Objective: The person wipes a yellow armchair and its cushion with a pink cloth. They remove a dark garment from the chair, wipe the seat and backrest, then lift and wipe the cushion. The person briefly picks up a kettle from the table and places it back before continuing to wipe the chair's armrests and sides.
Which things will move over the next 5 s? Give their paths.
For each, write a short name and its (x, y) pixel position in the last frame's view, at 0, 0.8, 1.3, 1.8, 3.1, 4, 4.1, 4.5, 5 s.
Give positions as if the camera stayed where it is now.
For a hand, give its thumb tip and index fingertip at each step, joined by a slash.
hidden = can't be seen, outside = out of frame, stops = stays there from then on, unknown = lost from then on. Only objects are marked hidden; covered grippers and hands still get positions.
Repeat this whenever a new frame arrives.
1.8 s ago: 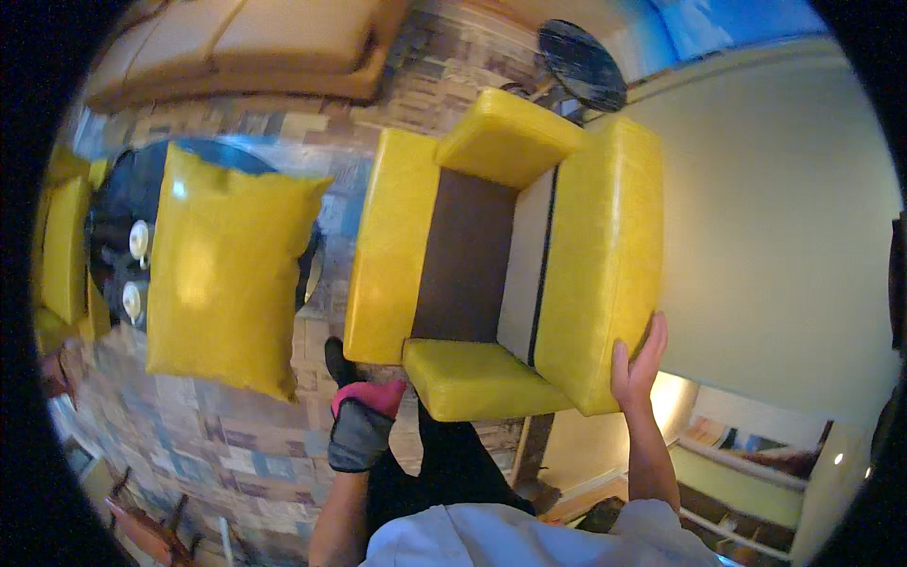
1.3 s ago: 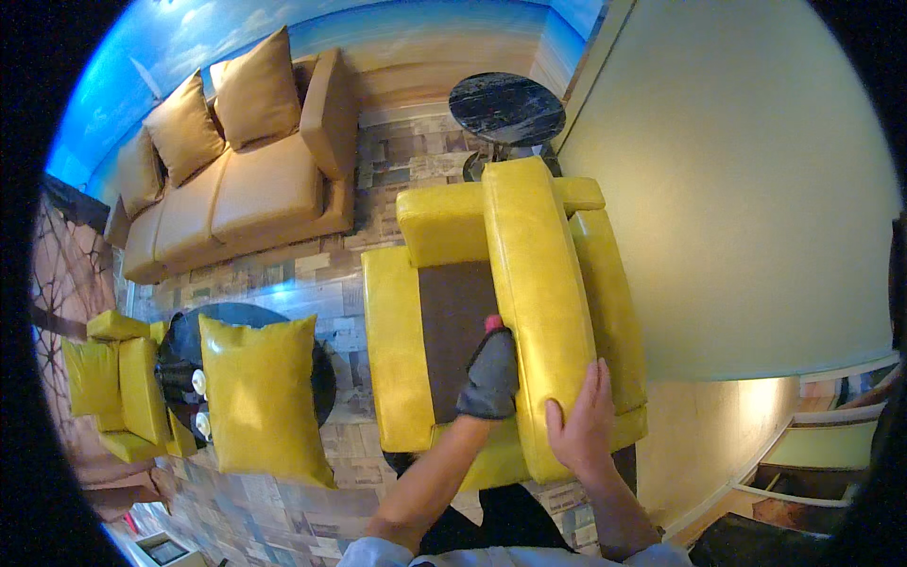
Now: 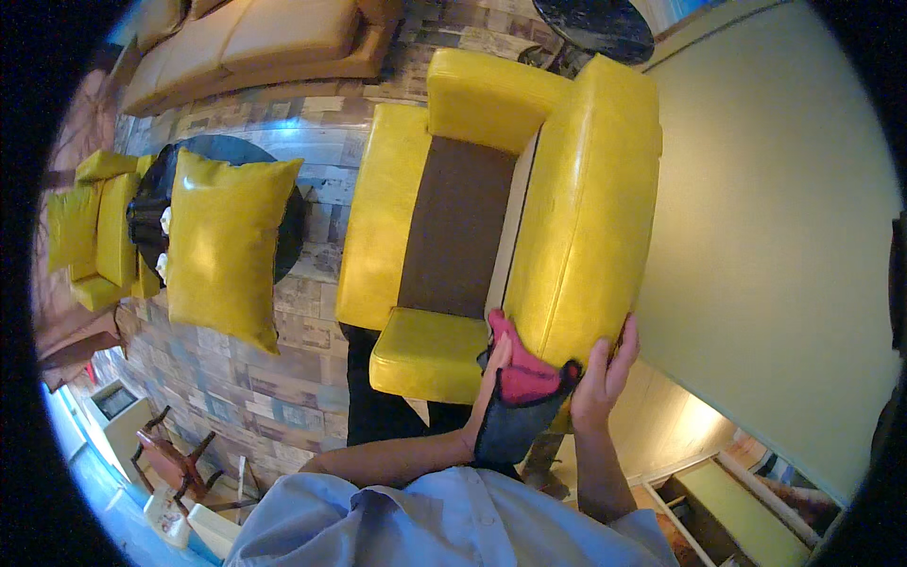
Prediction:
yellow seat cushion: (584, 227) (550, 225) (563, 218) (494, 218) (509, 223) (457, 246) (455, 249) (485, 276) (451, 270)
pink and grey cloth: (522, 394) (482, 120) (494, 220) (398, 392) (424, 99) (406, 70) (380, 71) (301, 219) (359, 277)
left hand: (540, 419)/(521, 364) (516, 87)/(511, 89) (493, 218)/(510, 178) (368, 352)/(409, 326) (462, 105)/(480, 67) (395, 58)/(409, 54) (372, 66)/(384, 58) (307, 234)/(301, 191) (383, 306)/(343, 237)
right hand: (605, 342)/(630, 316) (524, 337)/(574, 312) (502, 320)/(548, 288) (416, 303)/(474, 259) (483, 323)/(543, 264) (469, 396)/(447, 383) (488, 400)/(466, 385) (637, 353)/(642, 341) (574, 255)/(584, 217)

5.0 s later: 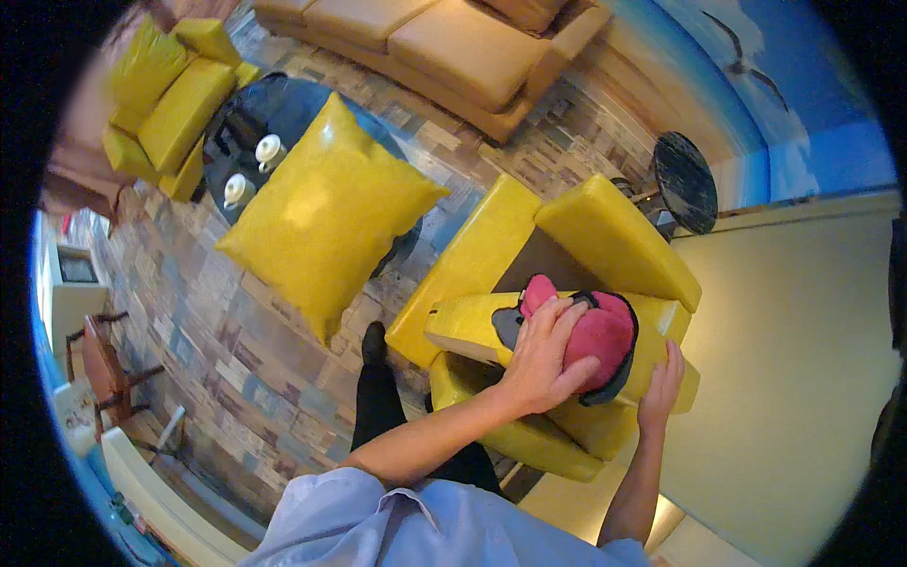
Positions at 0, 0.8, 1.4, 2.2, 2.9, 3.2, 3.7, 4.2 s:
yellow seat cushion: (567, 347) (566, 357) (584, 341) (589, 306) (592, 331) (653, 360) (577, 368) (566, 366)
pink and grey cloth: (581, 337) (448, 334) (582, 291) (566, 388) (442, 366) (443, 386) (433, 365) (453, 381)
left hand: (592, 362)/(581, 306) (466, 324)/(468, 309) (595, 299)/(580, 255) (563, 369)/(587, 363) (441, 335)/(469, 349) (448, 347)/(467, 370) (454, 347)/(459, 364) (456, 371)/(465, 351)
right hand: (661, 366)/(669, 345) (661, 375)/(680, 359) (632, 382)/(669, 333) (606, 352)/(663, 310) (627, 365)/(688, 327) (729, 373)/(769, 351) (688, 344)/(675, 365) (628, 356)/(652, 329)

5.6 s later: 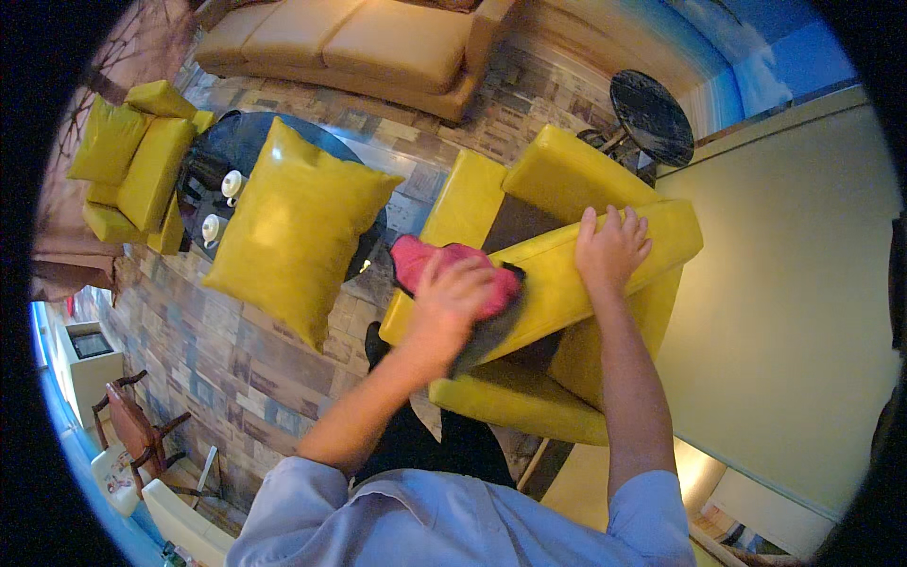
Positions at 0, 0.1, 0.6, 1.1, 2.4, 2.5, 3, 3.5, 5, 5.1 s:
yellow seat cushion: (564, 276) (554, 255) (554, 231) (545, 249) (473, 319) (481, 311) (550, 287) (524, 288) (545, 294) (532, 291)
pink and grey cloth: (465, 291) (498, 278) (458, 247) (430, 289) (393, 315) (371, 309) (487, 270) (460, 221) hidden (367, 249)
left hand: (484, 317)/(493, 279) (550, 310)/(556, 267) (512, 288)/(494, 231) (443, 293)/(432, 275) (402, 305)/(402, 288) (376, 303)/(381, 285) (541, 321)/(552, 277) (464, 237)/(464, 216) (413, 264)/(422, 258) (379, 236)/(387, 222)
right hand: (591, 212)/(613, 208) (580, 201)/(593, 194) (582, 189)/(586, 170) (604, 202)/(603, 181) (550, 378)/(514, 291) (597, 382)/(598, 263) (679, 319)/(700, 281) (667, 333)/(694, 291) (749, 355)/(741, 328) (710, 340)/(721, 305)

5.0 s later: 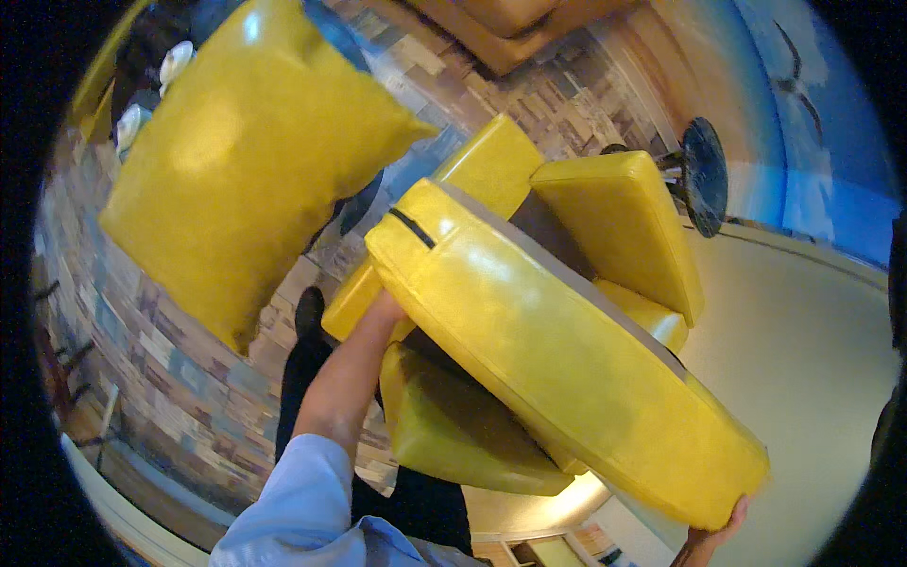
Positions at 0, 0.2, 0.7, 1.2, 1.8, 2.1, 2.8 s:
yellow seat cushion: (560, 347) (573, 367) (655, 450) (659, 466) (529, 441) (575, 384) (616, 359)
pink and grey cloth: hidden (355, 224) (600, 377) (619, 447) (371, 400) (399, 448) (439, 505)
left hand: (402, 247)/(416, 242) (381, 210)/(399, 192) (618, 398)/(635, 338) (609, 482)/(634, 402) (363, 433)/(354, 366) (288, 389)/(288, 318) (420, 439)/(443, 420)
right hand: (744, 498)/(742, 467) (732, 490)/(743, 450) (713, 476)/(747, 446) (667, 469)/(692, 458) (602, 450)/(600, 425) (686, 393)/(673, 362) (766, 204)/(744, 195)

